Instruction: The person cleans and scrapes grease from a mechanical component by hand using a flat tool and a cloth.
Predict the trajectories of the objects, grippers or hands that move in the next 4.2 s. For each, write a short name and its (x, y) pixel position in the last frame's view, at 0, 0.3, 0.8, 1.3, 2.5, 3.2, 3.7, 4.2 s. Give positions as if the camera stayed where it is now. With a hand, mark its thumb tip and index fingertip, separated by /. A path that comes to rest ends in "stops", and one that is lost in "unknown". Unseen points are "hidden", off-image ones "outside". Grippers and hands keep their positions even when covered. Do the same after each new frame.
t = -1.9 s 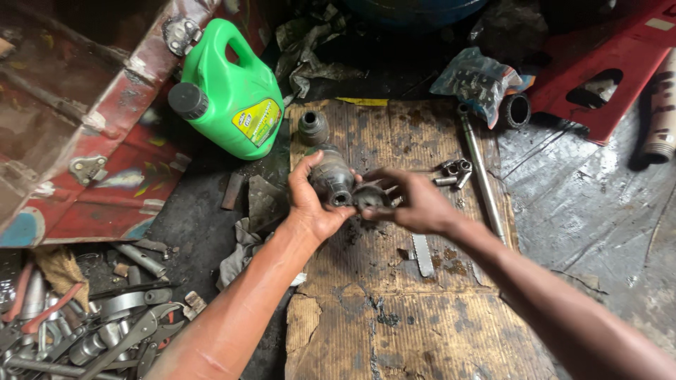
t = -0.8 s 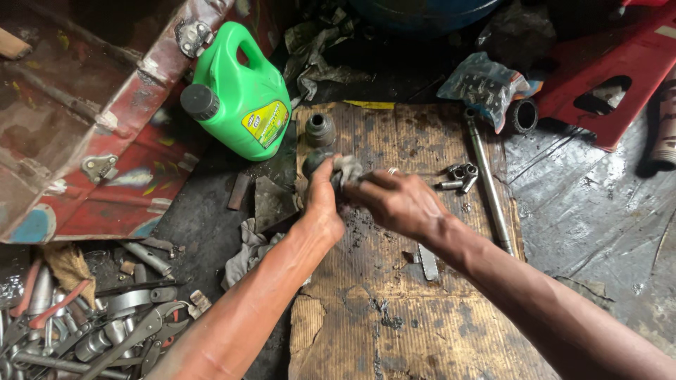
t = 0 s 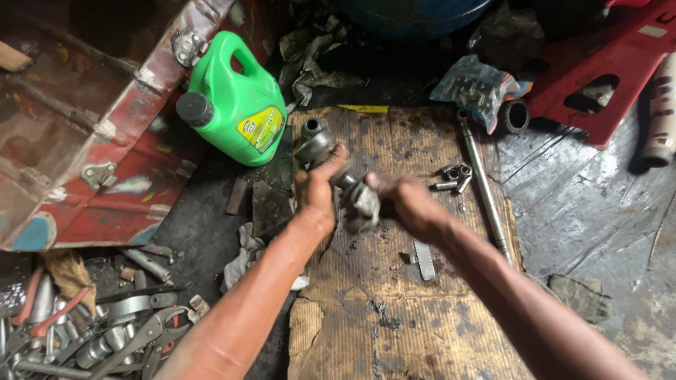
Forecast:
ribbed black rubber axle boot: (330, 166) (324, 171) (326, 183) (330, 196) (333, 197) (351, 205) (354, 207) (348, 205)
small greasy grey rag: (363, 205) (355, 174) (361, 184) (397, 196) (377, 257) stops
flat steel blade: (424, 256) (424, 256) (424, 256) (424, 256) (414, 238) (378, 137) (365, 149) (385, 148)
left hand: (344, 153)/(336, 149) (326, 145)/(337, 152) (332, 159)/(350, 172) (323, 173)/(342, 176) (316, 155)/(342, 177) (340, 165)/(359, 190) (345, 167)/(364, 191) (332, 160)/(358, 184)
right hand: (380, 187)/(370, 198) (360, 197)/(354, 168) (356, 185)/(362, 182) (400, 191)/(394, 177) (411, 224)/(424, 204) (382, 140)/(380, 127) (366, 169)/(362, 164) (376, 169)/(379, 169)

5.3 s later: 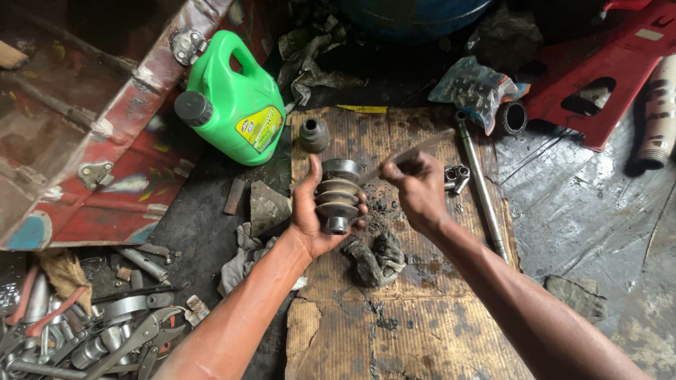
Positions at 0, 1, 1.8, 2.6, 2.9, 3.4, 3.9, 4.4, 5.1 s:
flat steel blade: (407, 155) (393, 149) (394, 156) (401, 154) (391, 158) (399, 163) (404, 161) (398, 159) (389, 151)
left hand: (308, 154)/(356, 178) (332, 159)/(356, 181) (370, 214)/(328, 184) (365, 213)/(353, 205) (357, 215)/(329, 195) (350, 218)/(323, 188) (358, 218)/(319, 180) (354, 215)/(338, 195) (338, 226)/(333, 187)
right hand: (384, 166)/(385, 170) (380, 162)/(377, 160) (372, 178)/(374, 169) (374, 176)/(377, 169) (370, 178)/(371, 170) (372, 184)/(374, 175) (375, 179)/(379, 175) (372, 180)/(377, 172) (366, 173)/(372, 162)

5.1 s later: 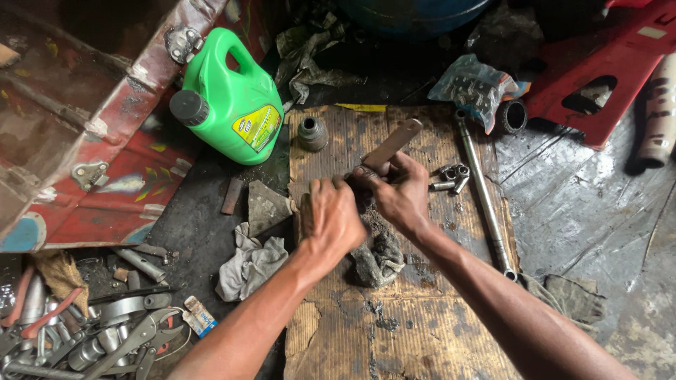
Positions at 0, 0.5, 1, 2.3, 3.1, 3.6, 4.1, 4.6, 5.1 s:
ribbed black rubber axle boot: (345, 188) (348, 188) (349, 198) (336, 184) (332, 179) (334, 190) (334, 189) (329, 190) (331, 181)
flat steel blade: (388, 149) (389, 155) (398, 169) (397, 176) (404, 174) (400, 164) (392, 155) (399, 157) (380, 163)
left hand: (336, 225)/(331, 185) (332, 223)/(333, 180) (326, 221)/(329, 171) (346, 216)/(325, 191) (329, 176)/(342, 172) (322, 163)/(354, 177) (337, 166)/(351, 182) (319, 160)/(344, 181) (345, 169)/(339, 182)
right hand: (364, 171)/(370, 160) (366, 179)/(372, 173) (363, 177)/(375, 173) (359, 180)/(375, 182) (371, 178)/(381, 178) (372, 179)/(380, 172) (361, 171)/(363, 166) (370, 171)/(374, 162) (360, 180)/(364, 171)

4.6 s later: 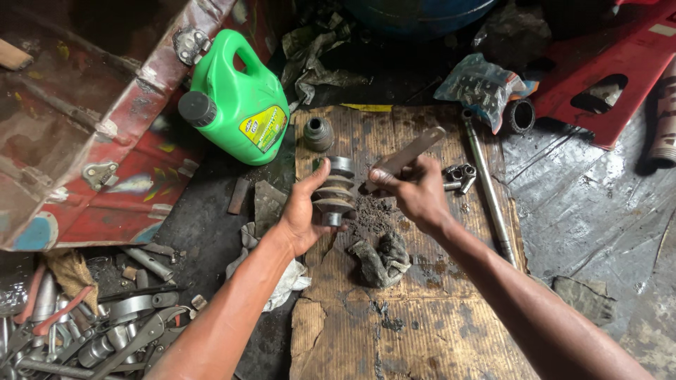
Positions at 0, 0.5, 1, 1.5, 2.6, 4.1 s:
ribbed black rubber axle boot: (334, 191) (336, 182) (331, 191) (325, 196) (330, 199) (343, 181)
flat steel blade: (404, 157) (384, 163) (411, 159) (389, 186) (390, 168) (403, 163)
left hand: (324, 161)/(349, 181) (350, 170)/(344, 183) (315, 160)/(346, 174) (322, 164)/(345, 174) (322, 166)/(344, 183) (343, 166)/(349, 165)
right hand: (374, 172)/(379, 163) (365, 180)/(368, 172) (386, 175)/(389, 169) (389, 189)/(396, 203) (376, 174)/(371, 175) (390, 166)/(386, 170)

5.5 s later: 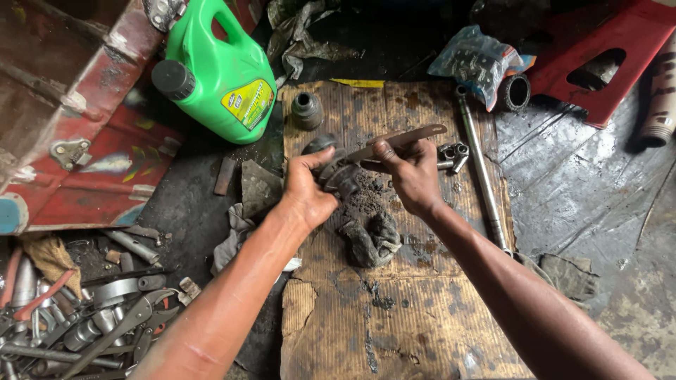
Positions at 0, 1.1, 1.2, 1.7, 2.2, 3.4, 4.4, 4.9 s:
ribbed black rubber axle boot: (332, 167) (327, 152) (326, 151) (331, 157) (321, 155) (321, 171) (326, 160) (331, 158)
flat steel blade: (387, 146) (386, 144) (377, 152) (389, 132) (374, 133) (375, 135) (387, 135) (382, 135)
left hand: (329, 152)/(336, 149) (353, 149)/(346, 148) (350, 150)/(341, 147) (352, 164)/(344, 145) (336, 156)/(336, 148) (317, 169)/(337, 158) (347, 159)/(341, 146) (348, 151)/(342, 148)
right hand: (378, 145)/(375, 145) (373, 148)/(373, 156) (365, 158)/(370, 165) (378, 136)/(374, 143) (363, 139)/(364, 143) (362, 148)/(360, 162) (371, 145)/(369, 157) (368, 146)/(364, 149)

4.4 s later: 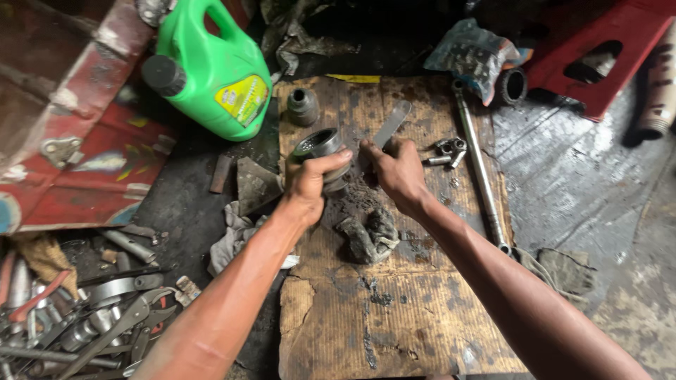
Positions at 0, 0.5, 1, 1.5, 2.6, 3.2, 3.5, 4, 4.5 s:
ribbed black rubber axle boot: (324, 159) (329, 157) (324, 156) (321, 161) (320, 170) (309, 165) (320, 166) (325, 163) (328, 154)
flat steel blade: (384, 134) (380, 134) (380, 129) (383, 131) (379, 143) (360, 145) (384, 119) (381, 118) (375, 122)
left hand: (345, 159)/(339, 146) (346, 150)/(340, 147) (346, 152)/(335, 152) (345, 150)/(334, 145) (340, 152)/(333, 150) (328, 138)/(333, 138) (333, 145)/(315, 144) (337, 142)/(322, 151) (341, 139)/(337, 144)
right hand: (369, 144)/(367, 156) (366, 146)/(362, 148) (365, 140)/(366, 142) (370, 146)/(367, 143) (361, 151)/(360, 165) (344, 154)/(343, 165) (371, 122)/(365, 132) (365, 124)/(362, 134) (358, 136)/(357, 145)

